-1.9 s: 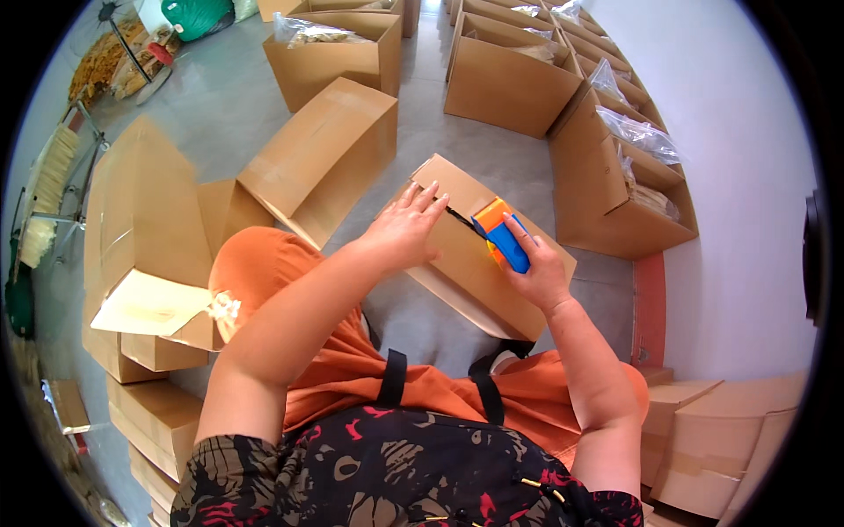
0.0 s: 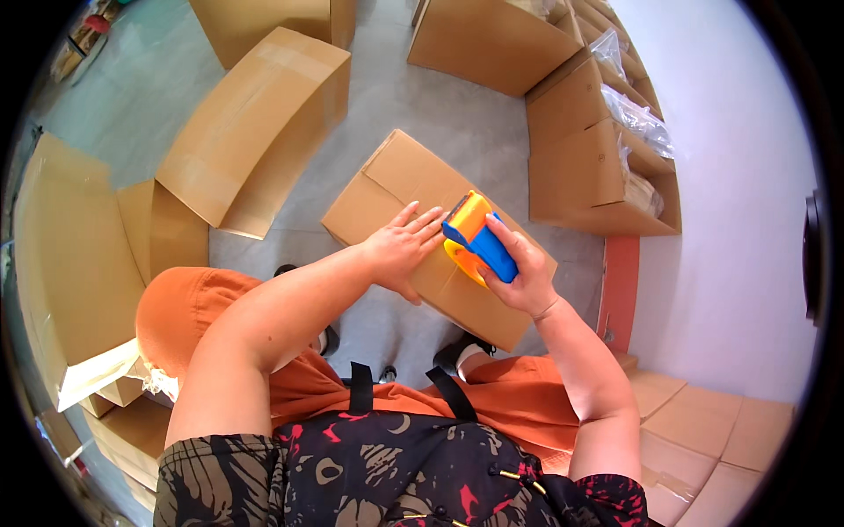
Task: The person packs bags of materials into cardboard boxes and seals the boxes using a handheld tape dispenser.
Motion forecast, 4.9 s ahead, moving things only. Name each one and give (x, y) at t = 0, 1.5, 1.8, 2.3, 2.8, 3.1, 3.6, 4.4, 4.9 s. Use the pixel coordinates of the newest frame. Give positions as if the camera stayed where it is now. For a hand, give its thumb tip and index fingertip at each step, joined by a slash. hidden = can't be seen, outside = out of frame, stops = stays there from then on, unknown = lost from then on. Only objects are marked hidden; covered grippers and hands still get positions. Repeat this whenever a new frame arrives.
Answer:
blue and orange tape dispenser: (476, 241) (421, 213) (432, 217) (433, 220) (522, 292) (553, 320) (541, 310) (502, 262) (516, 301)
cardboard box: (435, 237) (432, 248) (439, 250) (435, 249) (434, 240) (436, 240) (438, 235) (407, 190) (409, 192)
left hand: (418, 291)/(447, 234) (337, 185)/(337, 185) (371, 183)/(358, 183) (387, 166)/(371, 177) (379, 168)/(357, 163) (449, 261)/(451, 212) (476, 340)/(508, 282) (442, 297)/(478, 221) (451, 300)/(490, 244)
right hand: (484, 270)/(489, 221) (426, 225)/(406, 184) (438, 227)/(421, 188) (435, 223)/(414, 192) (527, 310)/(510, 270) (558, 341)/(544, 303) (548, 331)/(534, 292) (500, 289)/(502, 246) (516, 322)/(514, 290)

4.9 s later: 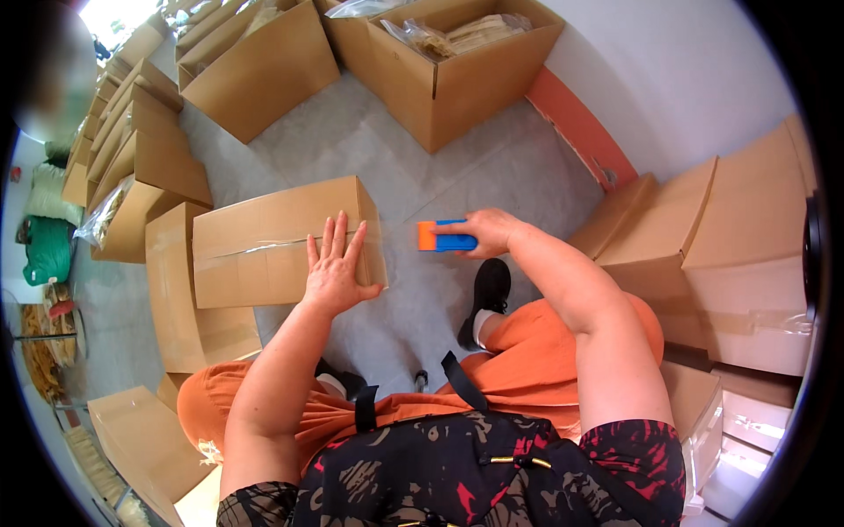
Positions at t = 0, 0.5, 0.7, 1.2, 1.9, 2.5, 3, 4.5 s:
blue and orange tape dispenser: (447, 237) (400, 250) (438, 248) (436, 189) (363, 194) (389, 167) (402, 128) (538, 58)
cardboard box: (283, 245) (282, 246) (280, 250) (276, 259) (271, 270) (224, 245) (195, 256) (195, 256)
left hand: (377, 290)/(362, 223) (378, 279)/(374, 247) unknown
right hand: (465, 254)/(434, 231) (424, 265)/(394, 247) (408, 265)/(397, 255) (439, 168)/(437, 169) (362, 169)/(357, 169) (412, 125)/(401, 126) (430, 89)/(411, 91) (581, 50)/(569, 47)

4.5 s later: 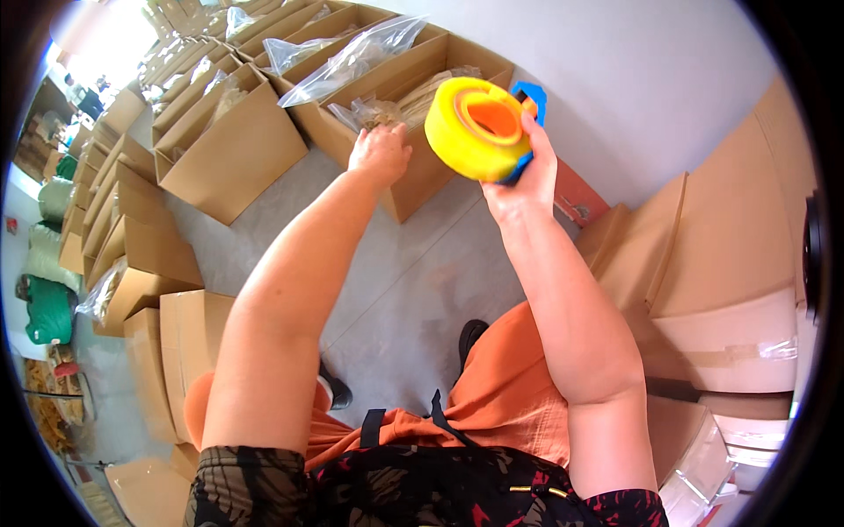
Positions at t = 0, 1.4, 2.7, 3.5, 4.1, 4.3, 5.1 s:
blue and orange tape dispenser: (485, 129) (486, 232) (418, 265) (438, 224) (412, 278) (385, 186) (362, 218)
cardboard box: (409, 138) (355, 271) (352, 295) (359, 278) (344, 278) (343, 278) (342, 289)
left hand: (406, 149)/(400, 132) (296, 321)/(284, 263) (317, 324)/(294, 278) (324, 320)/(308, 294) (387, 347)/(380, 293) (395, 342)/(377, 289) (400, 341)/(372, 285)
right hand: (527, 114)/(518, 108) (507, 226)/(502, 208) (422, 283)/(431, 238) (437, 256)/(463, 196) (416, 299)/(421, 249) (381, 196)/(404, 150) (358, 217)/(366, 191)

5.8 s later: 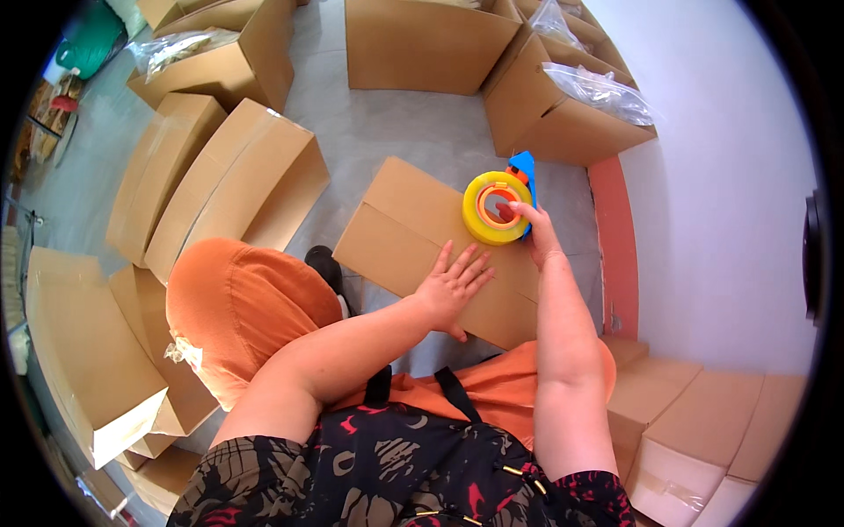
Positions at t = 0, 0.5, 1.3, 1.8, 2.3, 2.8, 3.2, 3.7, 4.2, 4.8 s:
blue and orange tape dispenser: (501, 202) (466, 172) (583, 196) (580, 272) (507, 253) (480, 249) (470, 241) (434, 224) stops
cardboard box: (442, 250) (448, 252) (459, 248) (455, 251) (448, 252) stops
left hand: (462, 338)/(490, 270) (466, 329)/(491, 267) (466, 325)/(491, 264) (464, 325)/(490, 263) (448, 316)/(465, 248) (455, 227)/(454, 223) (448, 200)/(451, 212) (315, 157)/(319, 171) (357, 198)/(355, 203) (387, 187)/(396, 204)
right hand: (514, 203)/(510, 194) (474, 177)/(484, 157) (591, 199)/(599, 190) (586, 280)/(589, 272) (506, 272)/(528, 245) (491, 277)/(504, 248) (480, 267)/(484, 212) (441, 250)/(424, 205) (428, 236)/(412, 202) (436, 232)/(418, 201)

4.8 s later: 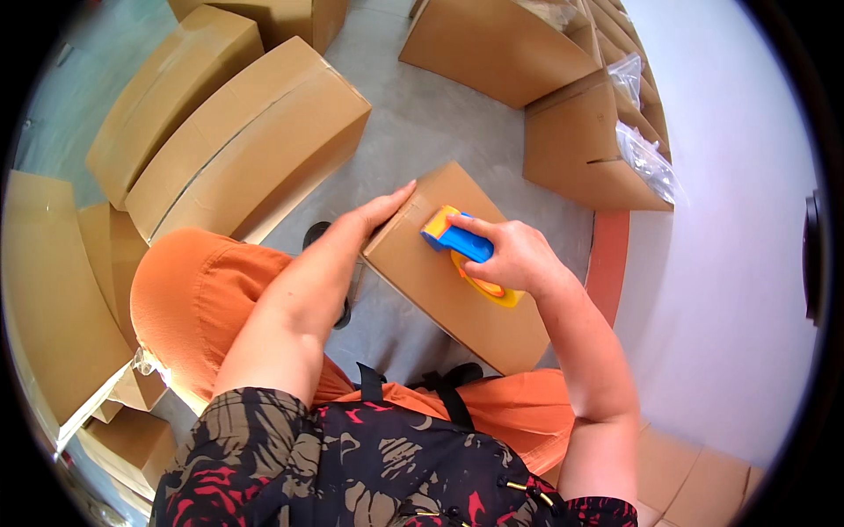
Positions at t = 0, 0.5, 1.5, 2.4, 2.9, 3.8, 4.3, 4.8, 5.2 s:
blue and orange tape dispenser: (468, 250) (461, 241) (549, 351) (516, 335) (486, 335) (500, 314) (588, 341) (573, 360) (561, 357)
cardboard box: (455, 269) (461, 268) (494, 284) (512, 255) (504, 248) (479, 224) (480, 245) (485, 306) (485, 306)
left hand: (413, 184)/(413, 201) (424, 176)/(401, 159) (461, 342)/(513, 306) (462, 301)/(501, 259) (453, 297)/(484, 294) (451, 333)/(449, 322) (462, 334)/(503, 303) (470, 347)/(475, 340) (544, 287)/(541, 302)
right hand: (474, 267)/(458, 223) (460, 254)/(444, 210) (545, 364)/(542, 324) (516, 354)/(515, 317) (483, 359)/(482, 325) (500, 316)/(509, 298) (594, 338)/(615, 308) (560, 380)/(599, 340) (548, 383)/(586, 338)

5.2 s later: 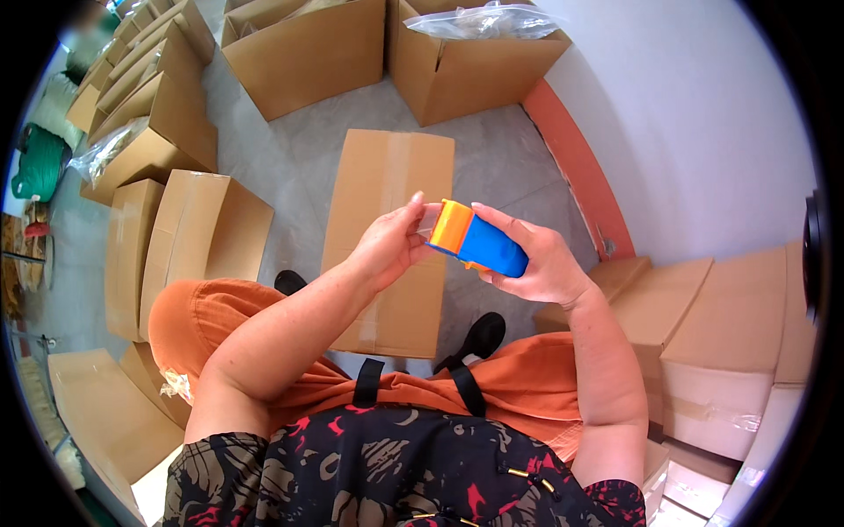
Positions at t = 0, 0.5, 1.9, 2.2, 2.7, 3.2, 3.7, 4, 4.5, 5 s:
blue and orange tape dispenser: (475, 240) (456, 199) (490, 211) (545, 262) (484, 187) (402, 138) (475, 200) (490, 229) (522, 244) (385, 119)
cardboard box: (389, 242) (389, 242) (409, 238) (449, 242) (388, 214) (356, 193) (371, 195) (395, 209) (417, 238) (345, 185)
left hand: (419, 193)/(443, 207) (377, 162)/(383, 164) (370, 158)/(376, 169) (460, 166)/(448, 164) (378, 124)/(368, 111) (338, 152)/(327, 132) (337, 149)/(317, 135) (373, 171)/(343, 159) (393, 188)/(365, 184) (345, 139)/(333, 118)
right hand: (489, 274)/(481, 205) (483, 235)/(455, 179) (498, 230)/(485, 194) (537, 269)/(535, 237) (497, 208)/(485, 161) (396, 128)/(399, 130) (481, 208)/(464, 175) (499, 255)/(495, 214) (527, 266)/(526, 223) (381, 116)/(376, 106)

